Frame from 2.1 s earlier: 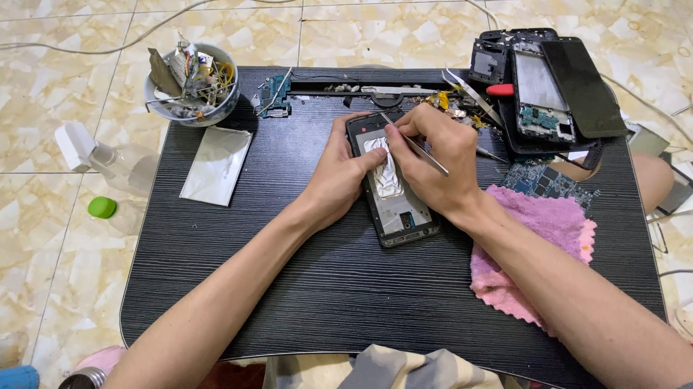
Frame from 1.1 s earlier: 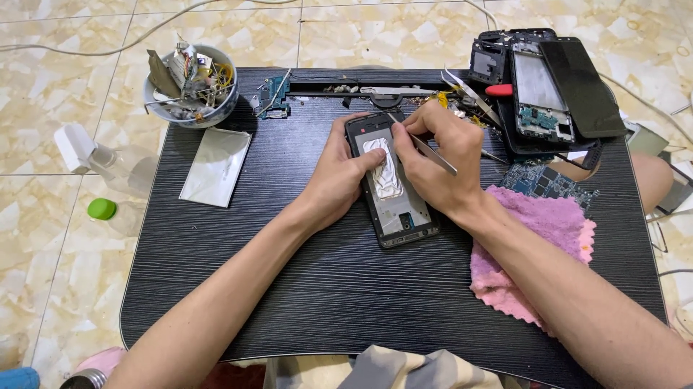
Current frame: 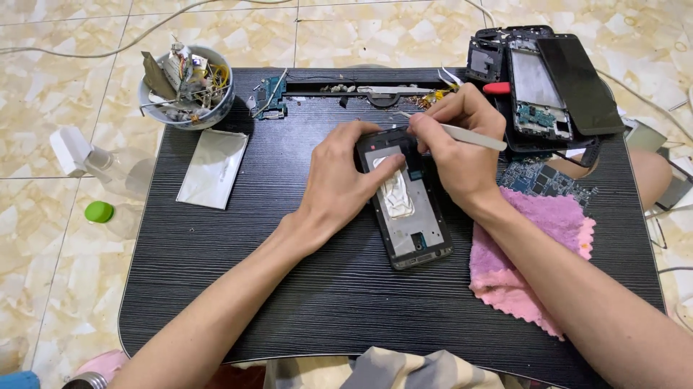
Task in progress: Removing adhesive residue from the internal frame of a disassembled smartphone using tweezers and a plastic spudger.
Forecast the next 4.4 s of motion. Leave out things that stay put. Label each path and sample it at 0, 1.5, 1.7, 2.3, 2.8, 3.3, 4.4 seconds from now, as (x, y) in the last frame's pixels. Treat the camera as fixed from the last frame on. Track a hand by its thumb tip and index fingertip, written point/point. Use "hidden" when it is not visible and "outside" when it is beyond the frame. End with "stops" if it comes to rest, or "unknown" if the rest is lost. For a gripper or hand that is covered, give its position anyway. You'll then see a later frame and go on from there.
metal tweezers: (455, 132) (449, 149) stops
left hand: (401, 159)/(380, 130) (359, 118)/(363, 117) (347, 125)/(355, 108) (391, 148)/(373, 139) stops
right hand: (414, 112)/(432, 123) (420, 136)/(429, 145) (417, 138)/(428, 147) (419, 139)/(425, 149) stops

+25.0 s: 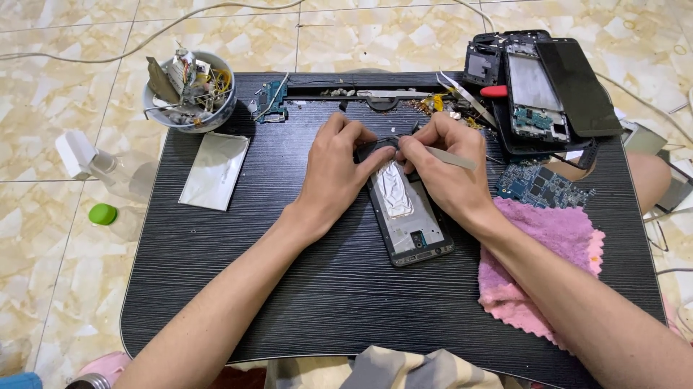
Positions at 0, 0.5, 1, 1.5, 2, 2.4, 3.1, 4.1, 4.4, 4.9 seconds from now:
metal tweezers: (434, 151) (432, 152) (433, 152) (444, 149) (450, 147) (436, 154) (420, 158) (419, 159) (415, 161) (412, 160)
left hand: (393, 149)/(371, 142) (392, 148)/(370, 141) (393, 150)/(371, 142) (393, 149)/(372, 140) (384, 143)/(382, 141) (356, 124)/(360, 118) (364, 133)/(363, 137) stops
right hand: (408, 140)/(409, 152) (409, 140)/(411, 155) (407, 141)/(411, 156) (411, 138)/(417, 150) (408, 135)/(421, 150) (405, 142)/(408, 147) (393, 150)/(396, 151) (393, 149)/(397, 155) stops

